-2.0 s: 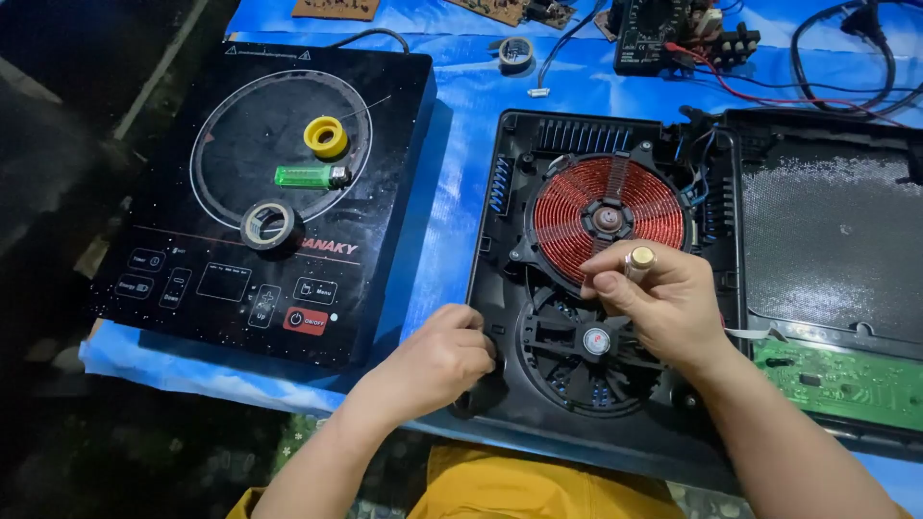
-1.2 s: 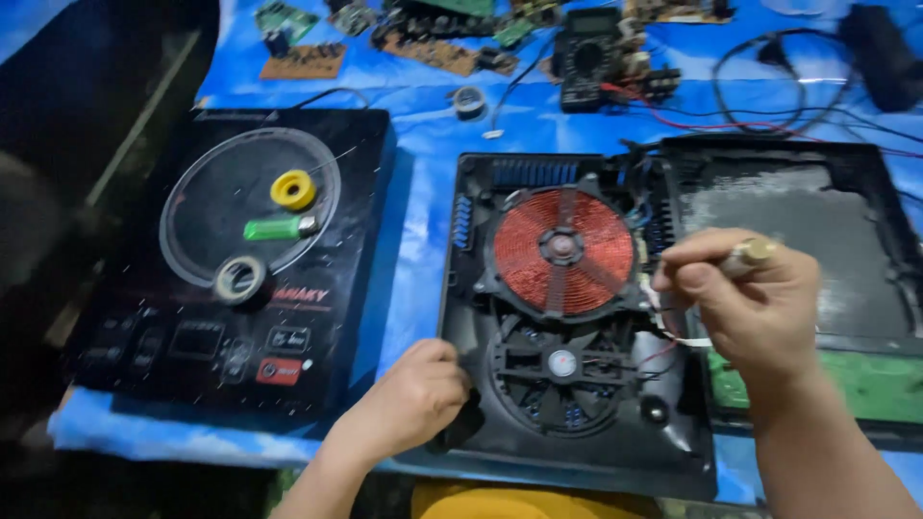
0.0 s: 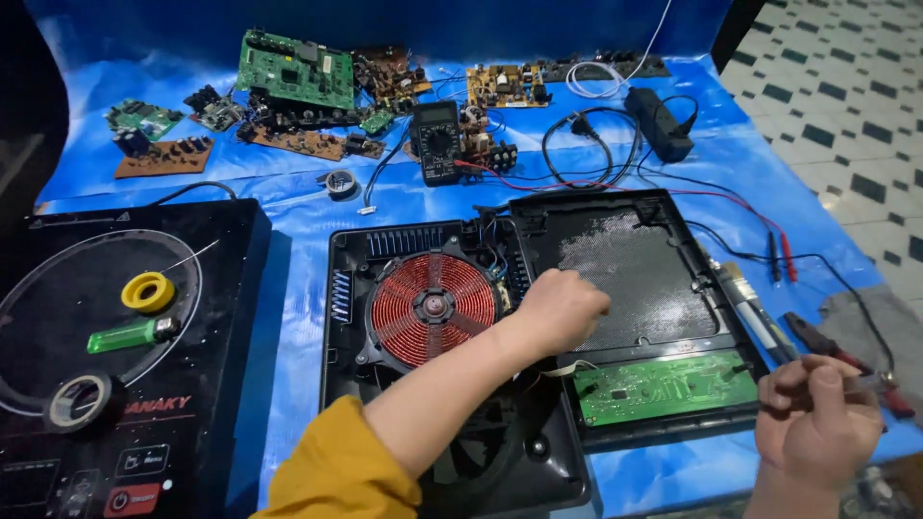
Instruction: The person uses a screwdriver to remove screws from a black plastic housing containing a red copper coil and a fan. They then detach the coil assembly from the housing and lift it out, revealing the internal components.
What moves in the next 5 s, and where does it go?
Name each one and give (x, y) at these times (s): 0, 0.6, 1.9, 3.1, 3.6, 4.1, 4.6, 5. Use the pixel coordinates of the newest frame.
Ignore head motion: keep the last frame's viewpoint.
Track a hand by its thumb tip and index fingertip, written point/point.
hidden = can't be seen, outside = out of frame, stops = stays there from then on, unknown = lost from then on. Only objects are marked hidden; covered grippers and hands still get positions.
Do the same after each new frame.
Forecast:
clear-handled screwdriver with brass cap: (822, 386) (652, 297) (545, 311) (374, 311) (375, 320) (360, 299) (359, 310) (358, 311)
left hand: (584, 314)/(598, 316) (439, 315)/(446, 273) (390, 377)/(369, 301) (358, 341)/(361, 333) (374, 357)/(371, 337) (377, 353)/(368, 343) (373, 343)/(372, 327) (369, 340)/(366, 335)
right hand: (824, 364)/(805, 364) (631, 294)/(611, 293) (522, 338)/(524, 329) (349, 331)/(350, 323) (347, 340)/(352, 330) (349, 313)/(350, 286) (348, 328)/(340, 324) (331, 330)/(332, 305)

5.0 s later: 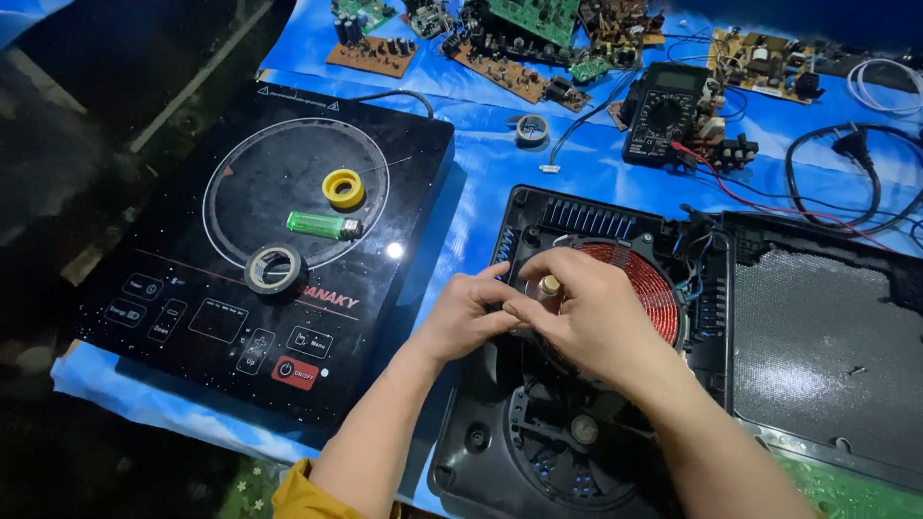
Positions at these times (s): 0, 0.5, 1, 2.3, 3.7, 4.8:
left hand: (531, 317)/(530, 311) (535, 327)/(535, 318) (540, 326)/(525, 321) (537, 319)/(534, 334) (545, 320)/(538, 309) (532, 316)/(547, 300)
right hand: (512, 300)/(521, 274) (515, 317)/(517, 305) (524, 317)/(527, 317) (511, 315)/(525, 318) (524, 291)/(562, 291) (523, 300)/(539, 309)

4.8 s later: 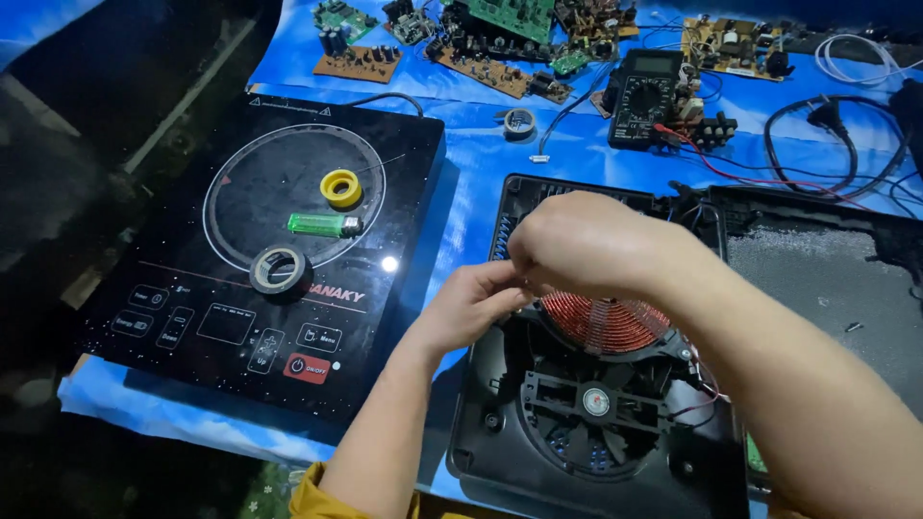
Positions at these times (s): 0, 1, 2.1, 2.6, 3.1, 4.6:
left hand: (535, 294)/(548, 277) (533, 303)/(532, 291) (536, 290)/(515, 305) (527, 293)/(534, 290) (516, 296)/(516, 297) (542, 307)/(541, 302)
right hand: (525, 276)/(542, 284) (522, 278)/(532, 291) (504, 293)/(538, 283) (484, 273)/(519, 288) (488, 276)/(506, 298) (515, 271)/(537, 287)

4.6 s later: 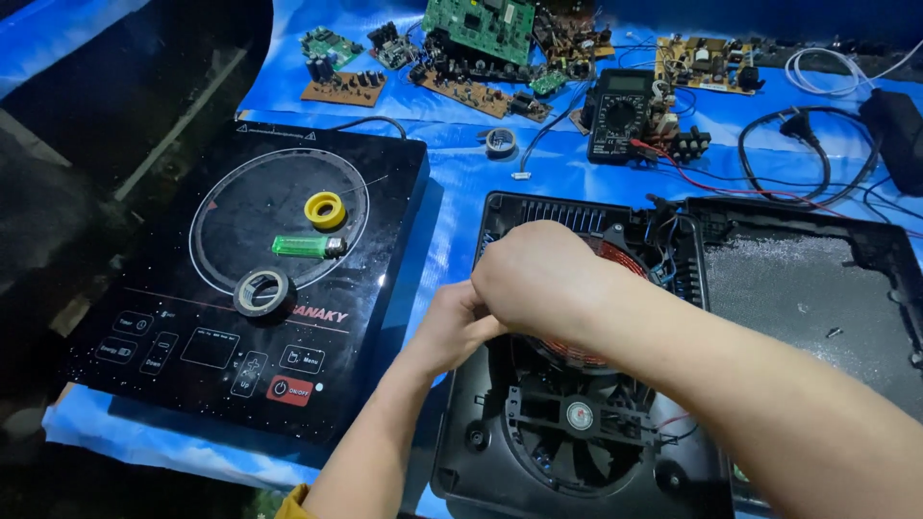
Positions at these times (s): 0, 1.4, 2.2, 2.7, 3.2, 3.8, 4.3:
clear-handled screwdriver with brass cap: hidden hidden hidden hidden (652, 276) (661, 438) (652, 452)
left hand: (525, 319)/(523, 315) (526, 315)/(524, 303) (507, 325)/(516, 313) (511, 326)/(510, 312) (495, 321)/(504, 285) (455, 351)/(464, 333) (460, 311)/(480, 289)
right hand: (495, 284)/(517, 300) (493, 311)/(527, 286) (510, 301)/(514, 278) (504, 286)/(503, 294) (705, 295)/(690, 264) (714, 457)/(704, 434) (707, 465)/(704, 450)

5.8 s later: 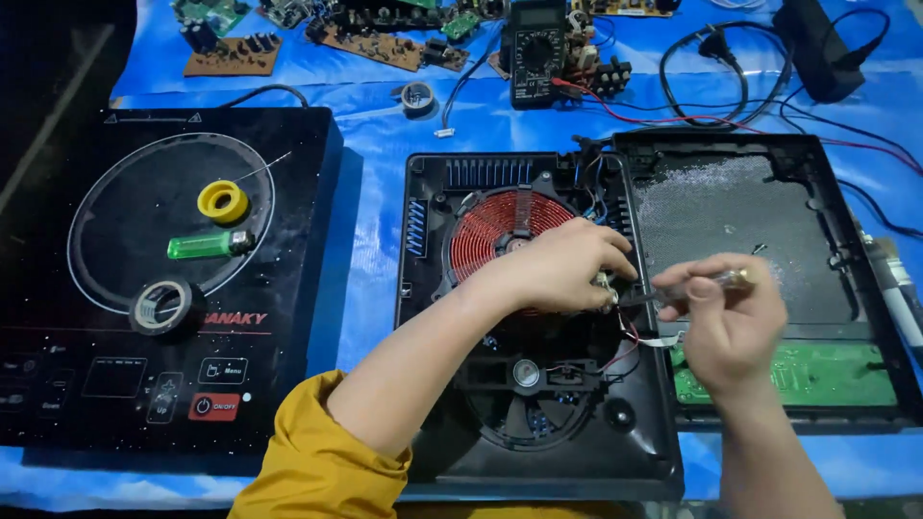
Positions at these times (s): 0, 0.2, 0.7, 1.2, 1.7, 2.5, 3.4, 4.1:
clear-handled screwdriver with brass cap: (689, 287) (688, 281) (674, 266) (658, 257) (654, 268) (652, 274) (641, 285) (645, 282)
left hand: (608, 295)/(634, 279) (638, 309)/(649, 277) (635, 311)/(632, 296) (626, 303)/(632, 295) (631, 320)/(612, 305) (651, 311)/(621, 289) (630, 308)/(644, 292) (628, 301)/(638, 291)
right hand: (701, 272)/(699, 273) (682, 268)/(680, 269) (655, 251)/(667, 255) (628, 260)/(638, 254) (620, 262)/(668, 259) (651, 264)/(706, 276) (650, 283)/(668, 295) (660, 278)/(659, 290)

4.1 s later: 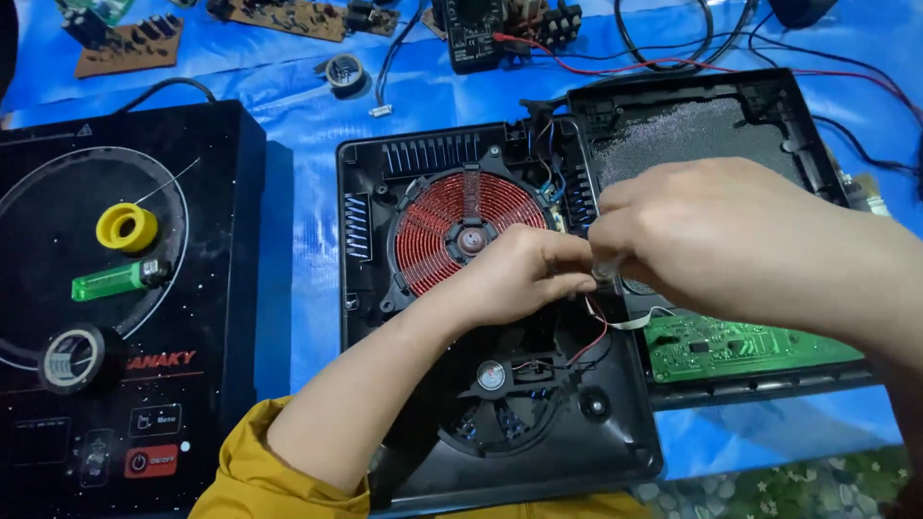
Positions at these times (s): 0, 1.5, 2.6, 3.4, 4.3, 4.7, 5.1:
clear-handled screwdriver with brass cap: (606, 270) (601, 269) (620, 258) (616, 257) (685, 262) (837, 275) (860, 288)
left hand: (592, 289)/(602, 275) (589, 304)/(604, 273) (600, 303)/(590, 284) (605, 305)/(580, 284) (590, 301)/(581, 284) (630, 271)/(623, 263) (621, 280)/(618, 258)
right hand: (622, 264)/(622, 276) (628, 264)/(620, 264) (642, 288)/(619, 220) (620, 281)/(658, 249) (717, 278)/(677, 246) (868, 298)/(852, 249) (899, 317)/(882, 258)

